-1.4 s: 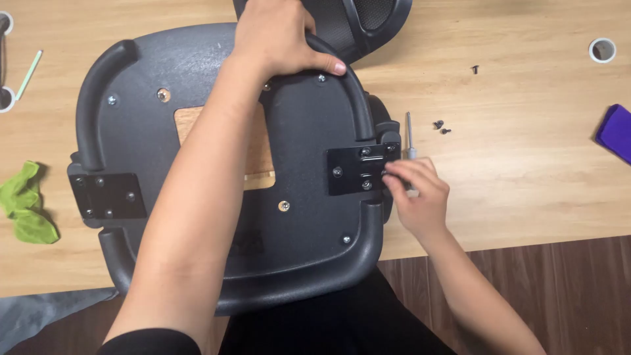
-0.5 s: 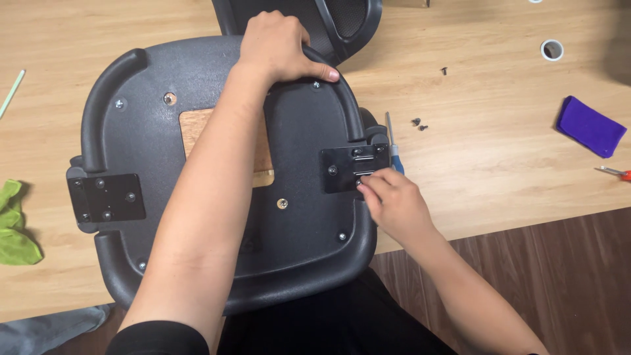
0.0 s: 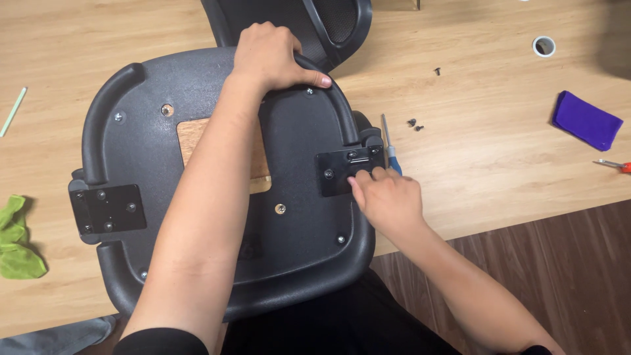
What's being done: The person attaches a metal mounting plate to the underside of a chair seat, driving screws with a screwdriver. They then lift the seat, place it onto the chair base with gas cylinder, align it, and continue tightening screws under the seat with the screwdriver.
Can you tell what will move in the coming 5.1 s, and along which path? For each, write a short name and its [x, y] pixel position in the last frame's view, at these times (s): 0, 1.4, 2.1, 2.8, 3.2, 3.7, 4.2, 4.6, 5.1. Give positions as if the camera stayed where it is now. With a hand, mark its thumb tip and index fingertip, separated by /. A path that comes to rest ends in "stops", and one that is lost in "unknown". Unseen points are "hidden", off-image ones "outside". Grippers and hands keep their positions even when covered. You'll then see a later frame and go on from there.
blue and white screwdriver: [390, 152] [390, 152] [390, 152] [390, 152] [391, 155] [391, 146] [442, 146] [410, 148] [402, 148]
right hand: [352, 183]/[369, 186] [351, 184]/[371, 189] [353, 185]/[367, 191] [351, 186]/[366, 195] [393, 157]/[402, 155] [397, 159]/[406, 150] [483, 122]/[509, 110] [425, 143]/[447, 124] [424, 168]/[413, 131]

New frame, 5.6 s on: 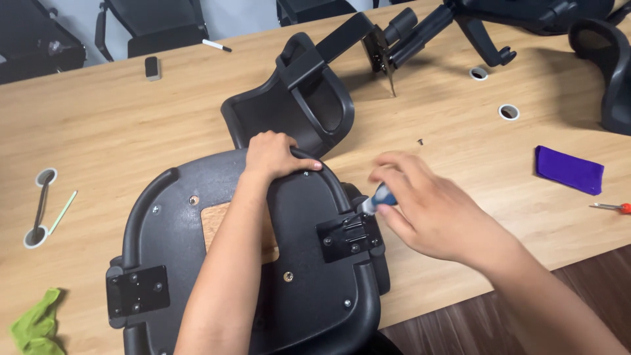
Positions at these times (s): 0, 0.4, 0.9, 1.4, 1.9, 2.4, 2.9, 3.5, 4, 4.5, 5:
blue and white screwdriver: [373, 203] [369, 203] [369, 203] [367, 206] [368, 205] [367, 207] [375, 201] [365, 206] [361, 211] [372, 200] [370, 208]
right hand: [377, 206]/[385, 176] [368, 217]/[372, 193] [368, 216]/[371, 194] [371, 218]/[367, 196] [375, 215]/[371, 186] [381, 217]/[372, 183] [379, 214]/[380, 173] [372, 218]/[356, 179] [374, 221]/[357, 190] [384, 207]/[407, 180] [378, 221]/[399, 193]

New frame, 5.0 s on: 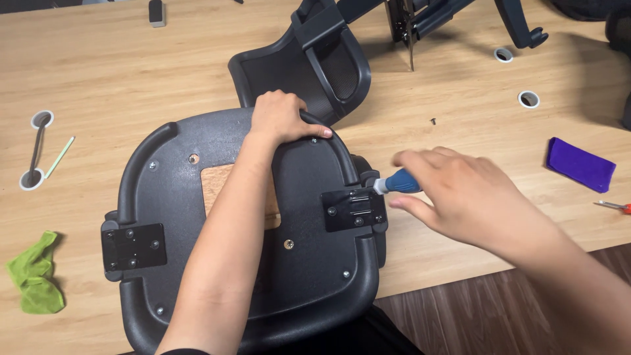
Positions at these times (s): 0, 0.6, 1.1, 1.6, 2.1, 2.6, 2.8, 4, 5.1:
blue and white screwdriver: [386, 184] [371, 208] [362, 207] [356, 207] [359, 205] [361, 202] [357, 204] [351, 206] [357, 210]
right hand: [392, 199]/[417, 171] [385, 219]/[391, 199] [367, 226]/[365, 201] [369, 230]/[349, 199] [363, 224]/[394, 192] [370, 221]/[396, 194] [358, 219]/[362, 187] [366, 222]/[348, 196] [371, 231]/[357, 205]

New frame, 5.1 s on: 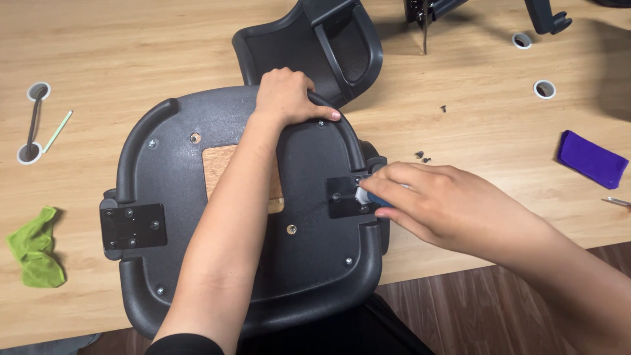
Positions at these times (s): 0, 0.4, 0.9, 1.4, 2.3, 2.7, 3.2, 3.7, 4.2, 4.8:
blue and white screwdriver: [367, 195] [410, 206] [405, 205] [394, 212] [399, 202] [403, 205] [403, 198] [406, 199] [397, 210] [404, 206]
right hand: [380, 218]/[366, 190] [424, 217]/[420, 202] [420, 223]/[419, 206] [409, 243]/[403, 213] [402, 225]/[396, 199] [409, 220]/[417, 176] [416, 216]/[429, 188] [453, 204]/[459, 186] [409, 225]/[399, 191] [405, 224]/[410, 201]

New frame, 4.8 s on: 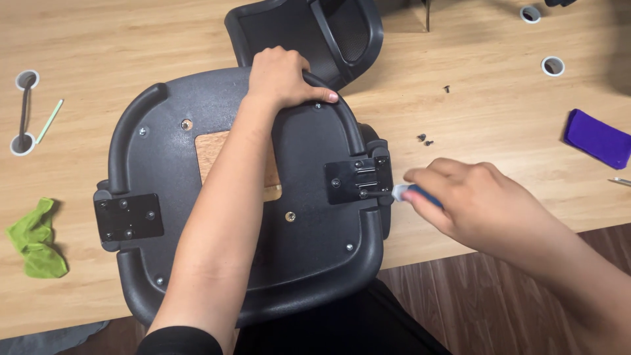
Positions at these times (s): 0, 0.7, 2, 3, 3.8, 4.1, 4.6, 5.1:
black chair seat with armrests: [244, 192] [240, 192] [240, 193] [235, 192] [237, 191] [232, 188] [236, 189] [231, 200]
blue and white screwdriver: [404, 192] [402, 186] [426, 176] [398, 164] [393, 191] stops
left hand: [337, 105]/[300, 79] [334, 106]/[299, 77] [333, 107]/[298, 78] [330, 109]/[297, 80] [329, 107]/[297, 83] [306, 90]/[288, 51] [264, 129]/[242, 92] [260, 131]/[239, 101]
right hand: [404, 210]/[410, 187] [406, 196]/[435, 166] [425, 189]/[464, 199] [390, 169]/[402, 164] [387, 147]/[364, 158] [386, 129]/[378, 124] [325, 98]/[329, 84] [313, 102]/[313, 82]

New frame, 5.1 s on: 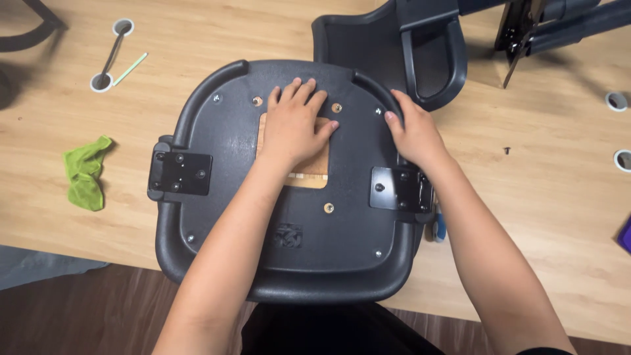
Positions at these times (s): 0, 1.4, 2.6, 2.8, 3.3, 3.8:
black chair seat with armrests: [293, 179] [219, 159] [107, 112] stops
black mesh backrest with chair base: [389, 49] [399, 81] [388, 74] [385, 72] [394, 97] [392, 128]
left hand: [334, 125]/[323, 93] [272, 171]/[266, 123] [284, 116]/[270, 82] [343, 145]/[345, 116] [328, 150]/[339, 138] [331, 185]/[338, 179]
right hand: [387, 112]/[392, 93] [398, 100]/[424, 72] [392, 106]/[417, 89] [398, 110]/[417, 103] [418, 124]/[425, 131] [427, 135]/[440, 136]

